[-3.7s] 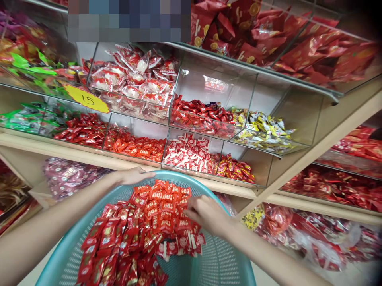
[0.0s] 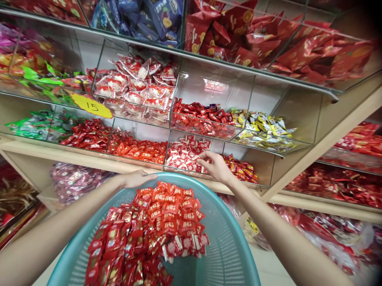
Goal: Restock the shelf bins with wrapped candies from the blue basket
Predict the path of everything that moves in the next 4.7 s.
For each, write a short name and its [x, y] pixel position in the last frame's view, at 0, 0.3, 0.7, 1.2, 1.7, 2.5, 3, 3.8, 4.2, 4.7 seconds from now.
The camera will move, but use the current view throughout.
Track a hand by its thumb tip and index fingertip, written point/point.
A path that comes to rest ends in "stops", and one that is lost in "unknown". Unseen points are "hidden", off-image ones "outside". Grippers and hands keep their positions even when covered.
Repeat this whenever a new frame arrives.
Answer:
red and white wrapped candy: [198, 160] [178, 212] [173, 241] [170, 245] stops
red and white wrapped candy: hidden hidden hidden hidden hidden hidden [199, 160] [190, 222] hidden hidden
right hand: [198, 162]/[198, 163] [176, 213]/[179, 209] [173, 241]/[174, 237] [171, 251]/[172, 239] [171, 229]/[175, 224] [189, 168]/[194, 165] [193, 164]/[198, 167] [191, 241]/[190, 231] [188, 199]/[194, 198] [189, 157]/[193, 156]

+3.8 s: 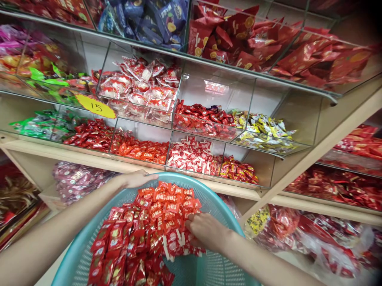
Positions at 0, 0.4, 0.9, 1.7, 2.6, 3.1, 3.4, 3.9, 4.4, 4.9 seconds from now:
blue plastic basket: [158, 248] [158, 245] [158, 242] [159, 242] [155, 248] [156, 243] [157, 240] [159, 241] [157, 244] [157, 246]
red and white wrapped candy: hidden hidden hidden [196, 157] [203, 230] hidden hidden hidden hidden hidden
red and white wrapped candy: hidden hidden hidden hidden hidden hidden hidden hidden [192, 163] [199, 195]
right hand: [192, 240]/[191, 230] [189, 199]/[195, 198] [190, 157]/[194, 156] [196, 159]/[197, 158] [208, 240]/[207, 235] [201, 220]/[205, 215] [200, 166]/[200, 168] [189, 166]/[196, 165] [192, 165]/[195, 164] [198, 195]/[200, 197]

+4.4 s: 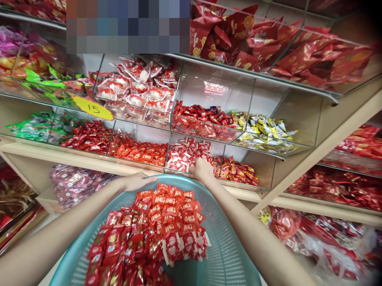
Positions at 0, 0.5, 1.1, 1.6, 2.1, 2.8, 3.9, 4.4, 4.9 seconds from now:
blue plastic basket: [156, 249] [156, 251] [157, 255] [157, 256] [157, 257] [157, 257] [160, 257] stops
red and white wrapped candy: [192, 165] [199, 199] [179, 265] [171, 274] [175, 277] [175, 277] hidden [171, 275] [176, 280]
right hand: [192, 167]/[195, 165] [198, 198]/[200, 200] [181, 271]/[181, 271] [175, 277]/[174, 277] [179, 276]/[177, 275] [179, 276]/[173, 265] outside outside [151, 263]/[164, 267]

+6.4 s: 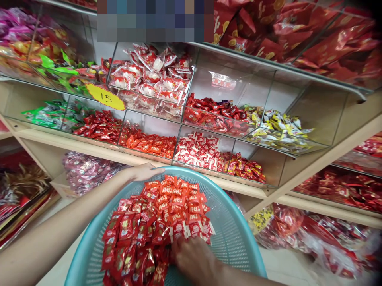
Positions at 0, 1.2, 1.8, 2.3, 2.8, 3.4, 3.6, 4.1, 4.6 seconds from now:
blue plastic basket: [167, 244] [166, 236] [166, 244] [166, 245] [166, 244] [168, 245] [168, 247] [168, 243] [169, 235]
red and white wrapped candy: hidden [188, 155] [185, 208] [183, 238] [181, 240] [182, 246] stops
right hand: [177, 254]/[176, 254] [186, 158]/[189, 158] [188, 212]/[189, 208] [183, 249]/[180, 245] [183, 246]/[181, 237] [188, 248]/[188, 245] [195, 271]/[189, 269] [187, 224]/[184, 227] [184, 159]/[184, 161]

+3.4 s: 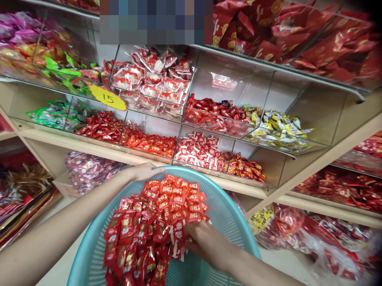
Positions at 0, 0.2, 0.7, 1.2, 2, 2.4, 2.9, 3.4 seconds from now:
blue plastic basket: [168, 243] [168, 245] [168, 241] [169, 234] [168, 233] [167, 233] [167, 237] [166, 238]
red and white wrapped candy: hidden hidden hidden hidden [186, 156] [188, 156] [189, 166] [197, 257]
right hand: [188, 246]/[188, 244] [195, 269]/[188, 267] [186, 222]/[184, 225] [184, 159]/[184, 161] [187, 160]/[182, 160] [187, 160]/[187, 164] [198, 168]/[199, 173] [207, 255]/[207, 257]

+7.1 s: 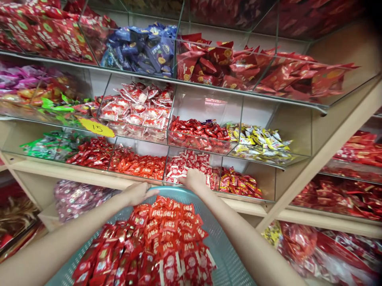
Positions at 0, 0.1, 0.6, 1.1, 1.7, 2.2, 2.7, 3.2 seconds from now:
blue plastic basket: [150, 261] [148, 263] [148, 277] [147, 278] [148, 267] [147, 258] [146, 274] [145, 281]
red and white wrapped candy: hidden hidden [187, 213] outside stops
red and white wrapped candy: hidden hidden hidden hidden hidden [202, 159] [205, 179] [195, 269]
right hand: [180, 178]/[187, 176] [181, 180]/[187, 177] [188, 217]/[195, 222] outside [209, 179]/[207, 181] [204, 169]/[199, 163] [196, 184]/[198, 187] outside

